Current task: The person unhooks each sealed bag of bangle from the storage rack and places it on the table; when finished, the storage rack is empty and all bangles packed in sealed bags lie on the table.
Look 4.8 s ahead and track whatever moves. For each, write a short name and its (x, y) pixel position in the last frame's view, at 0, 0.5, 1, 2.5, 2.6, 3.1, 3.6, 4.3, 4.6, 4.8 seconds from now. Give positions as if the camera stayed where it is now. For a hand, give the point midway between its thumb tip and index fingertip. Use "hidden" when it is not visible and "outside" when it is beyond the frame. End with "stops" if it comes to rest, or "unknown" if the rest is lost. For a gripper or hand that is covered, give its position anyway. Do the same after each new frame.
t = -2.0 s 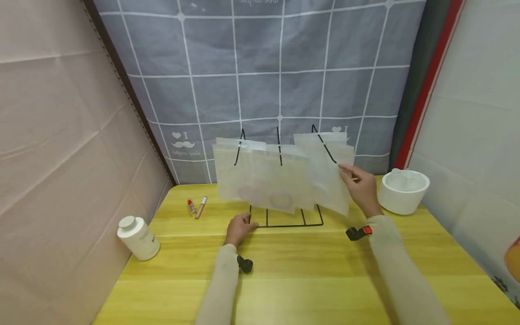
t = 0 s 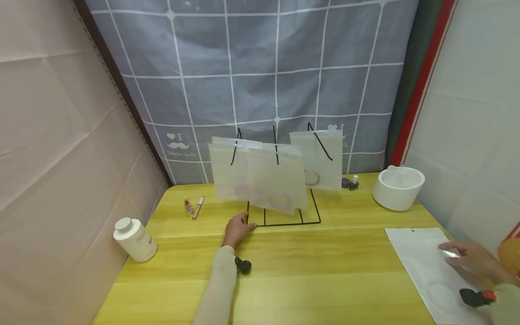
sealed bag with pale pink bangle: (429, 274) (449, 265) stops
sealed bag with gray-brown bangle: (318, 160) (318, 160) (318, 160) (331, 193) (337, 196) (369, 202) (383, 263) (381, 263) (382, 259) (382, 259)
right hand: (448, 257) (391, 204) (333, 160) (352, 180) (356, 181) (381, 199) (390, 243) (387, 243) (358, 216) (320, 198)

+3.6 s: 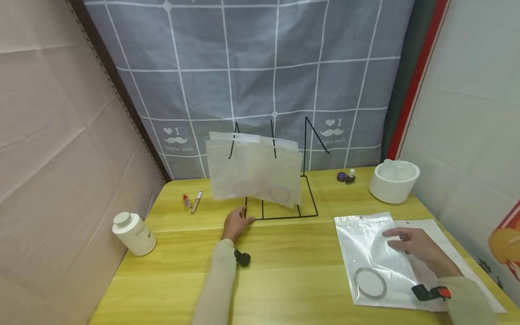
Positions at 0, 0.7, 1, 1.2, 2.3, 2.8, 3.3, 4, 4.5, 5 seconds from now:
sealed bag with purple bangle: (273, 174) (273, 174) (273, 174) (273, 174) (277, 183) (280, 189) (294, 199) (322, 260) stops
right hand: (386, 239) (383, 239) (354, 213) (316, 194) (294, 178) (297, 183) (314, 200) (334, 240) (333, 234) (299, 180)

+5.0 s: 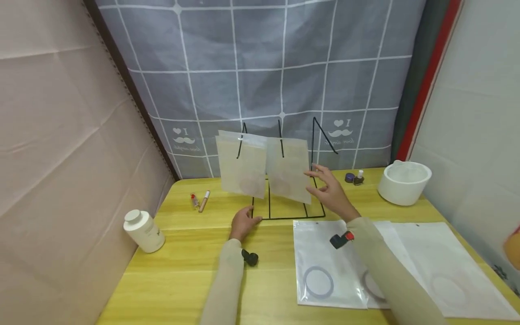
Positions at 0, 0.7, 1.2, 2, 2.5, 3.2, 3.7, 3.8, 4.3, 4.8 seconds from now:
sealed bag with pink bangle: (288, 169) (290, 175) (292, 186) (296, 261) (272, 268) (269, 262) stops
left hand: (257, 213) (257, 213) (257, 213) (255, 213) (255, 213) (255, 213) (255, 213) (254, 212) (226, 172) (226, 162)
right hand: (307, 181) (301, 168) (308, 181) (306, 238) (286, 248) (316, 212) stops

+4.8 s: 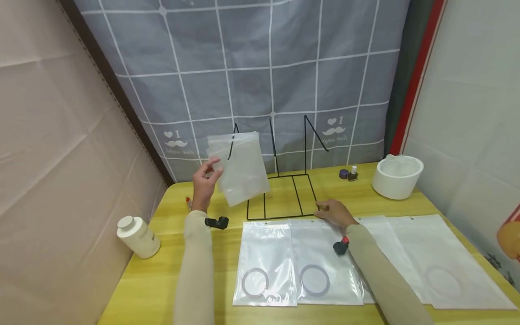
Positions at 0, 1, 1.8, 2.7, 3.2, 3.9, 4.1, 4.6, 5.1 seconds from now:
sealed bag with light pink bangle: (239, 172) (228, 194) (217, 259) (215, 265) stops
sealed bag with lavender bangle: (242, 144) (242, 144) (242, 144) (242, 144) (242, 144) (242, 144) (230, 170) (226, 178) (219, 212)
left hand: (218, 164) (211, 184) (203, 238) (200, 251) (203, 237) (216, 162) (219, 160) (219, 165) (210, 178)

